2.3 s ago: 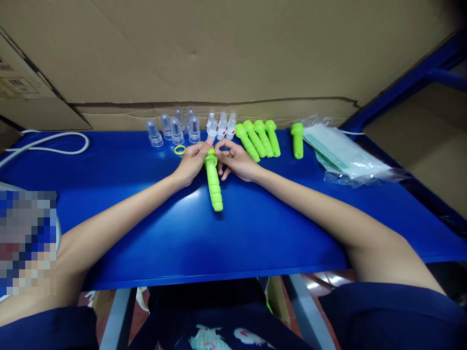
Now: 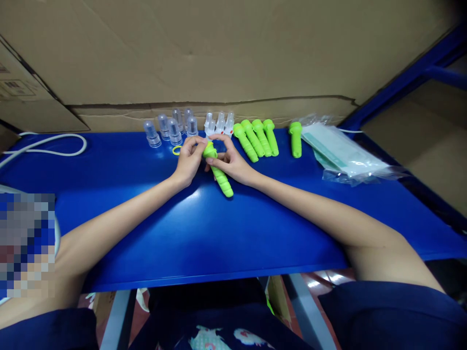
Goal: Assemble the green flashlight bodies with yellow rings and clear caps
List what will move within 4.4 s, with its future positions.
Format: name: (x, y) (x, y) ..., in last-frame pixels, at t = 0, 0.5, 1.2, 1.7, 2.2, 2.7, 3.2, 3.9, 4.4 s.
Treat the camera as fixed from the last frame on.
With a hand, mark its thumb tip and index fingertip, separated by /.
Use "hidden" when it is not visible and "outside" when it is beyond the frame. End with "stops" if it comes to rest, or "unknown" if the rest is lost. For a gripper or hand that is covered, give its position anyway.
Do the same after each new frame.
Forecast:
left hand: (208, 136)/(206, 146) (208, 137)/(207, 146) (209, 136)/(206, 149) (210, 141)/(210, 149) (210, 144)/(210, 153) (210, 146)/(212, 152) (202, 137)/(204, 146) (205, 139)/(202, 140) (206, 140)/(202, 140)
right hand: (204, 161)/(207, 141) (203, 162)/(211, 144) (212, 149)/(215, 146) (211, 149)/(220, 149) (215, 145)/(218, 151) (216, 146)/(218, 151) (206, 159)/(204, 143) (209, 154)/(214, 146) (211, 153)/(211, 138)

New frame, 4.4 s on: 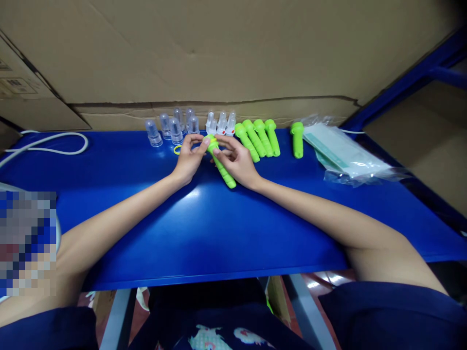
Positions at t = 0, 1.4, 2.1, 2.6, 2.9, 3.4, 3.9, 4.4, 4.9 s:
yellow ring: (212, 139) (214, 140) (210, 144) (208, 146) (207, 146) (207, 150) stops
left hand: (208, 139)/(203, 139) (209, 144)/(209, 147) (210, 144)/(207, 143) (212, 143)/(203, 147) (214, 147)/(206, 141) (213, 147)/(201, 146) (214, 145)/(200, 144) (214, 146)/(201, 145) (212, 150)/(206, 133)
right hand: (212, 152)/(212, 138) (211, 151)/(216, 142) (209, 155)/(214, 146) (210, 156)/(215, 144) (208, 159)/(215, 149) (208, 161)/(214, 152) (209, 161)/(214, 148) (213, 160)/(213, 150) (213, 161)/(204, 142)

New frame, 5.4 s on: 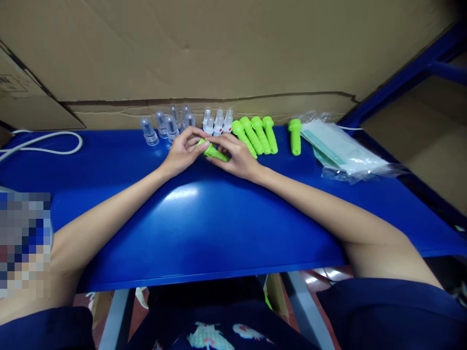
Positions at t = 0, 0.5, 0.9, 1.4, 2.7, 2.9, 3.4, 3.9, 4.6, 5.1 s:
left hand: (211, 145)/(204, 138) (207, 138)/(202, 136) (204, 145)/(204, 143) (202, 150)/(205, 150) (204, 145)/(209, 146) (203, 146)/(213, 147) (204, 152)/(210, 150) (206, 144)/(206, 141) stops
right hand: (208, 158)/(203, 142) (210, 153)/(206, 135) (212, 156)/(208, 138) (210, 159)/(204, 146) (210, 158)/(209, 144) (209, 160)/(206, 150) (209, 159)/(206, 148) (208, 151)/(212, 138) (206, 155)/(211, 143) (207, 153)/(210, 139)

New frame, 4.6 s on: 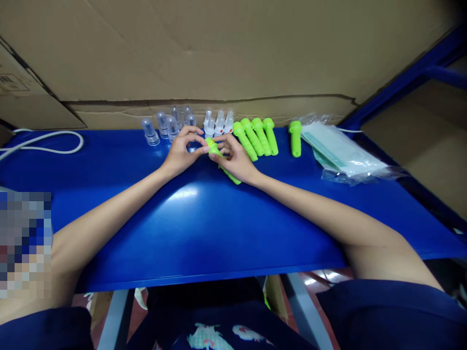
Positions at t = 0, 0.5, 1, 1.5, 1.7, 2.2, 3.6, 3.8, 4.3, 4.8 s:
left hand: (208, 149)/(205, 146) (207, 147)/(207, 145) (210, 145)/(206, 139) (210, 148)/(207, 147) (211, 148)/(207, 147) (209, 147)/(206, 142) (211, 147)/(214, 142) (212, 147)/(214, 145) (210, 147)/(209, 142) (213, 147)/(207, 148)
right hand: (207, 156)/(212, 144) (208, 154)/(211, 140) (209, 151)/(216, 140) (206, 158)/(218, 141) (207, 155)/(219, 141) (213, 145)/(214, 144) (213, 147)/(209, 144) (212, 148)/(208, 143) (209, 152)/(212, 140) (209, 154)/(213, 142)

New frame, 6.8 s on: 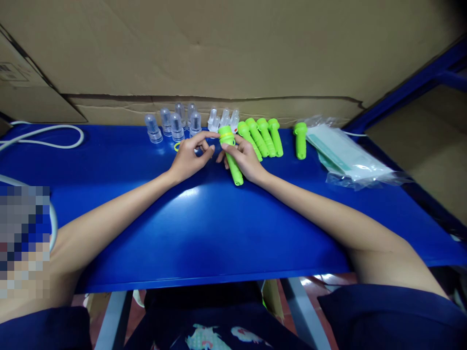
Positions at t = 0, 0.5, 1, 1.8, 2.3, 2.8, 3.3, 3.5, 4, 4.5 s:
left hand: (215, 148)/(220, 140) (213, 149)/(214, 145) (213, 149)/(216, 142) (212, 148)/(216, 141) (213, 151)/(218, 141) (213, 152)/(221, 139) (214, 153)/(221, 141) (214, 154)/(221, 142) (216, 157)/(220, 139) (217, 165)/(229, 138)
right hand: (219, 141)/(219, 140) (220, 143)/(215, 144) (219, 141)/(218, 143) (222, 140)/(221, 141) (222, 140)/(227, 138) (229, 132)/(223, 141) (230, 134)/(223, 144) (230, 131)/(224, 143) (221, 139)/(229, 137) (225, 134)/(224, 136)

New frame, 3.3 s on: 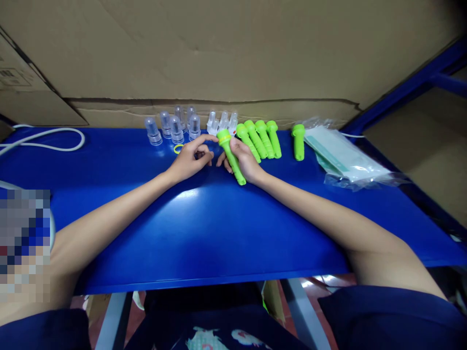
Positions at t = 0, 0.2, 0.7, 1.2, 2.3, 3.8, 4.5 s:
left hand: (213, 155)/(219, 144) (213, 156)/(220, 144) (215, 159)/(219, 141) (216, 166)/(227, 140) stops
right hand: (228, 136)/(222, 146) (228, 134)/(222, 145) (219, 142)/(227, 140) (223, 136)/(223, 138) stops

